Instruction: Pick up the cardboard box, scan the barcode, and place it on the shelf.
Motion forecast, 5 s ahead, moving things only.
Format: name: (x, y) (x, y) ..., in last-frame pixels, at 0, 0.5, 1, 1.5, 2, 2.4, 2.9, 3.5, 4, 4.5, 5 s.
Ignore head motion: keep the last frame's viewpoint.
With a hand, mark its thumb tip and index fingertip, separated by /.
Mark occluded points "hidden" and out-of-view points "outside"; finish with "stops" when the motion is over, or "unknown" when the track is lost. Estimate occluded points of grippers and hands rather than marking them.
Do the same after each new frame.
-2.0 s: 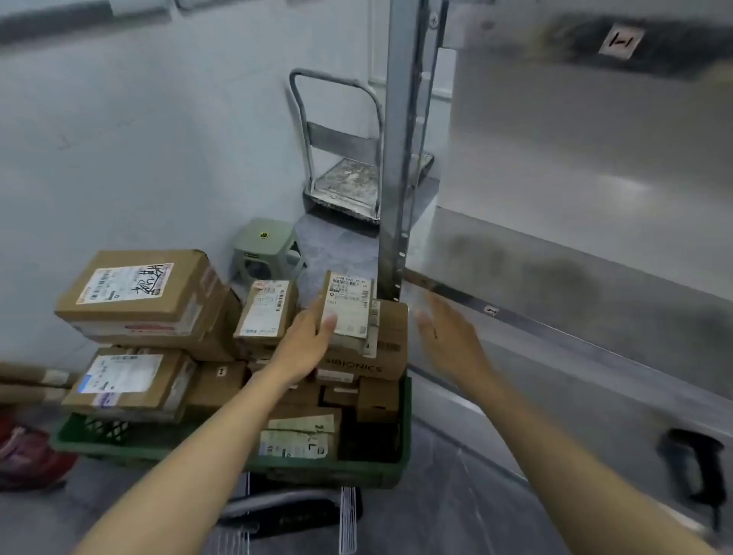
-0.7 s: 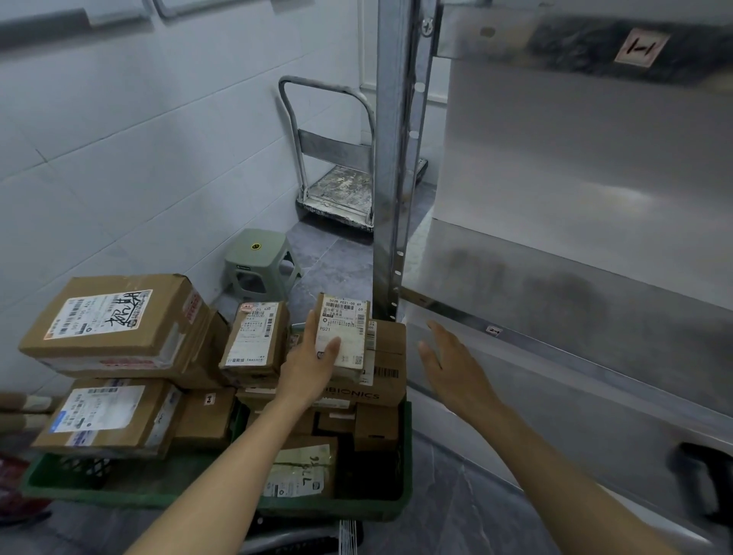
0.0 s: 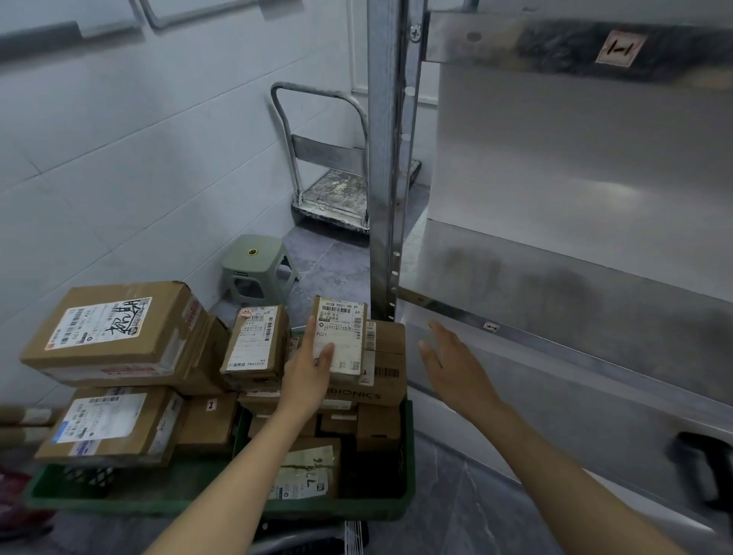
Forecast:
small cardboard box with white label: (339, 339) (376, 347) (587, 426) outside outside (711, 479) (679, 447) (667, 439) (666, 447) (714, 488) outside
black corded barcode scanner: (710, 463) (710, 463) (710, 463) (710, 463) (710, 463) (710, 463) (712, 468) (703, 466) (718, 473) outside outside
left hand: (332, 342)/(314, 313) (367, 348)/(355, 311) (574, 424)/(559, 370) outside outside/(724, 486) (703, 480)/(683, 446) (670, 450)/(655, 422) (658, 442)/(641, 413) (656, 449)/(645, 421) (707, 491)/(684, 452) outside
right hand: (421, 341)/(424, 326) (479, 353)/(490, 322) outside outside outside outside (727, 455)/outside (706, 445)/(721, 433) (722, 454)/(732, 442) outside outside

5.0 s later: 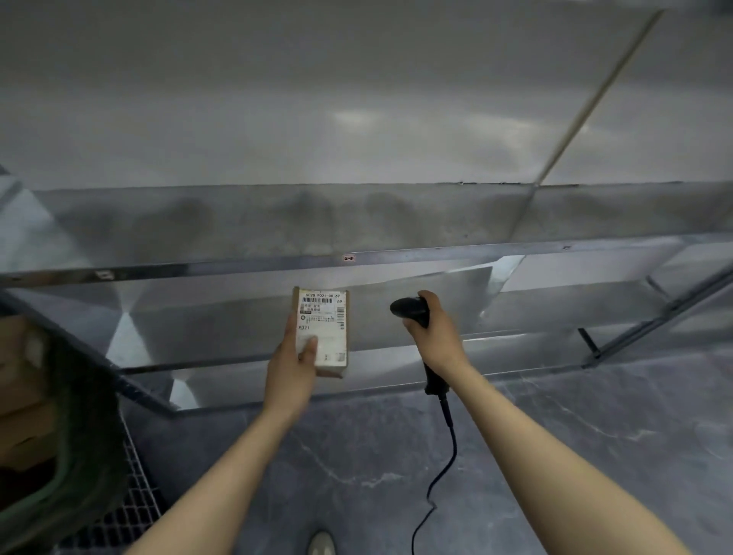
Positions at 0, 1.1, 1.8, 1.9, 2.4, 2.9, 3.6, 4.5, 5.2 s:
small cardboard box with white label: (321, 330) (49, 549) outside outside outside outside outside outside outside
black corded barcode scanner: (424, 338) outside hidden hidden hidden hidden outside outside outside
left hand: (314, 335)/(296, 311) outside outside outside outside outside outside outside outside
right hand: (409, 319)/(419, 293) outside/(306, 525) unknown

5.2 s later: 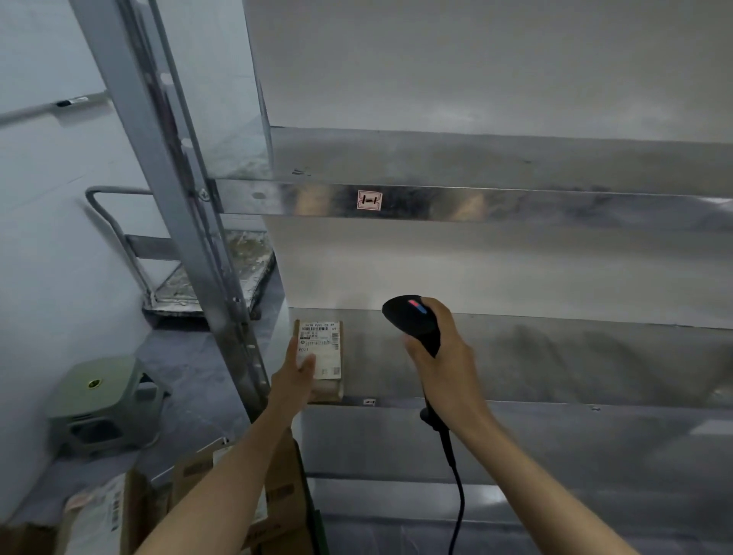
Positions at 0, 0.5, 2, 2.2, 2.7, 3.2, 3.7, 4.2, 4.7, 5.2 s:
small cardboard box with white label: (320, 358) (320, 344) (322, 322) stops
black corded barcode scanner: (424, 344) (417, 338) (408, 348) (408, 348) (398, 354) (398, 455) (337, 478) (285, 461) (300, 451) (305, 454)
left hand: (314, 353)/(299, 332) (318, 335)/(294, 322) (339, 353)/(323, 322) (342, 350)/(326, 319) (329, 376)/(313, 341) (224, 530)/(192, 489) outside/(141, 544) (190, 527)/(176, 497) (203, 510)/(169, 489) (214, 508)/(174, 486)
right hand: (409, 337)/(414, 300) (402, 330)/(411, 295) (393, 339)/(405, 305) (393, 339)/(407, 306) (384, 344)/(395, 306) (374, 443)/(379, 386) (312, 470)/(317, 413) (263, 453)/(270, 407) (279, 446)/(286, 405) (287, 451)/(291, 409)

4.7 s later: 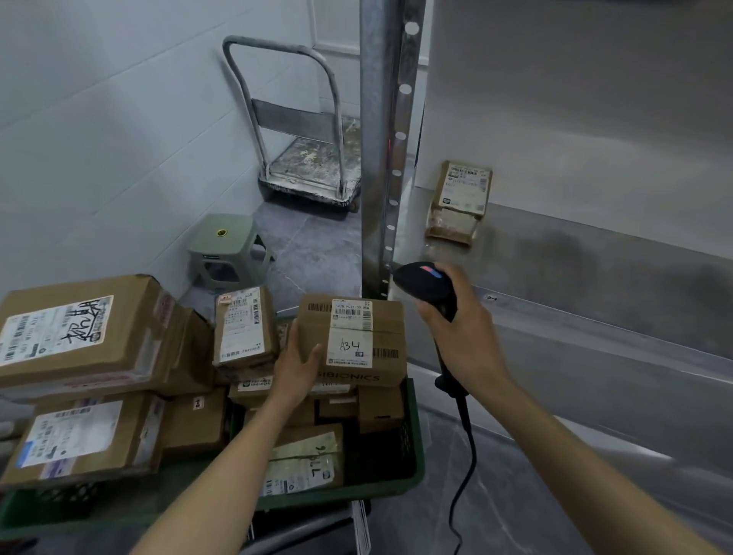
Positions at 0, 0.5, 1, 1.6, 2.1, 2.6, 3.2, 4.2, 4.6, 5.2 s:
black corded barcode scanner: (436, 311) (437, 317) (433, 320) (433, 322) (443, 325) (515, 360) outside hidden hidden hidden
SIBIONICS cardboard box marked 134: (350, 339) (350, 339) (353, 339) (352, 337) (351, 339) (371, 353) (584, 481) outside outside outside
left hand: (322, 341)/(294, 317) (332, 343)/(298, 316) (330, 342)/(302, 315) (333, 342)/(298, 318) (327, 348)/(293, 319) (346, 366)/(305, 328) (548, 533)/(463, 451) outside/(663, 501) outside/(642, 483) outside/(637, 436)
right hand: (417, 300)/(429, 264) (420, 308)/(429, 271) (416, 311)/(427, 277) (418, 314)/(428, 280) (425, 314)/(440, 279) (495, 342)/(515, 294) outside unknown

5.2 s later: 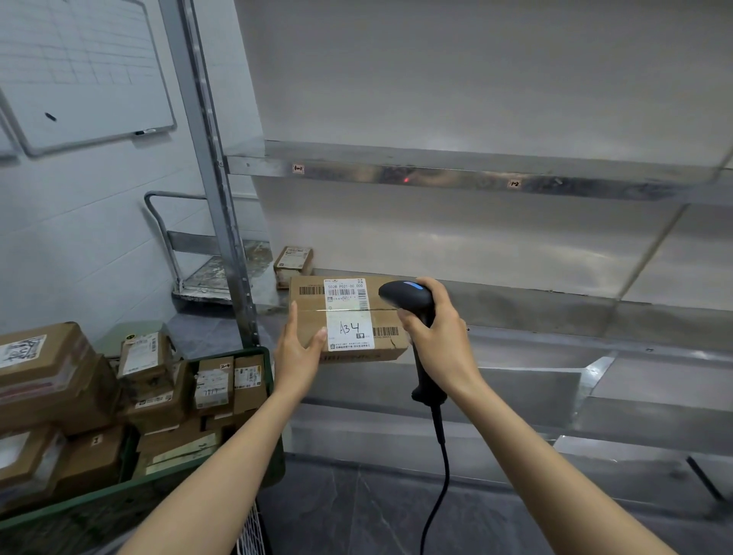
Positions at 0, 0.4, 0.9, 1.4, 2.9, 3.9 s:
black corded barcode scanner: (418, 326) (421, 307) (385, 268) (375, 261) (379, 254) (385, 265)
SIBIONICS cardboard box marked 134: (347, 317) (346, 305) (339, 281) (343, 286) (339, 280) (342, 272)
left hand: (323, 327)/(291, 300) (327, 311)/(296, 287) (317, 274)/(298, 256) (321, 276)/(305, 263) (318, 284)/(313, 272) (341, 285)/(331, 268)
right hand: (403, 311)/(411, 280) (409, 295)/(414, 269) (377, 255)/(385, 237) (369, 250)/(377, 234) (372, 245)/(380, 230) (378, 256)/(386, 242)

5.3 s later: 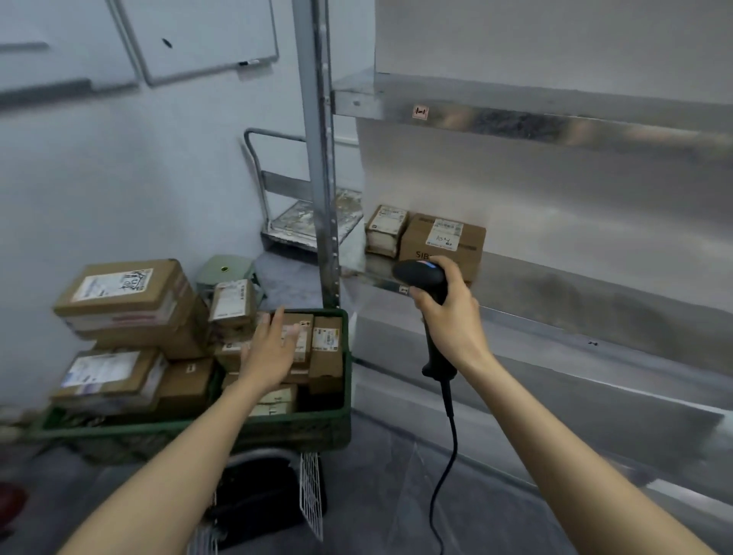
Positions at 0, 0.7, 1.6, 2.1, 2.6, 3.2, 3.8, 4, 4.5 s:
black corded barcode scanner: (429, 306) (285, 279) (269, 283) (273, 290) (277, 291) (280, 294) (291, 279) (323, 279) (476, 309)
narrow cardboard box with red-marked white label: (233, 304) (233, 304) (233, 304) (236, 306) (237, 305) (235, 306) (247, 289) (276, 283) (376, 300)
left hand: (296, 322)/(281, 307) (186, 322)/(173, 308) (213, 304)/(209, 296) (225, 308)/(215, 289) (232, 304)/(218, 289) (231, 306)/(216, 287) (239, 291)/(228, 264) (266, 287)/(256, 258) (376, 306)/(364, 270)
right hand: (414, 287)/(426, 255) (269, 265)/(278, 234) (259, 274)/(266, 254) (262, 285)/(269, 265) (266, 285)/(275, 267) (270, 287)/(279, 269) (283, 269)/(290, 248) (314, 265)/(324, 241) (464, 290)/(476, 261)

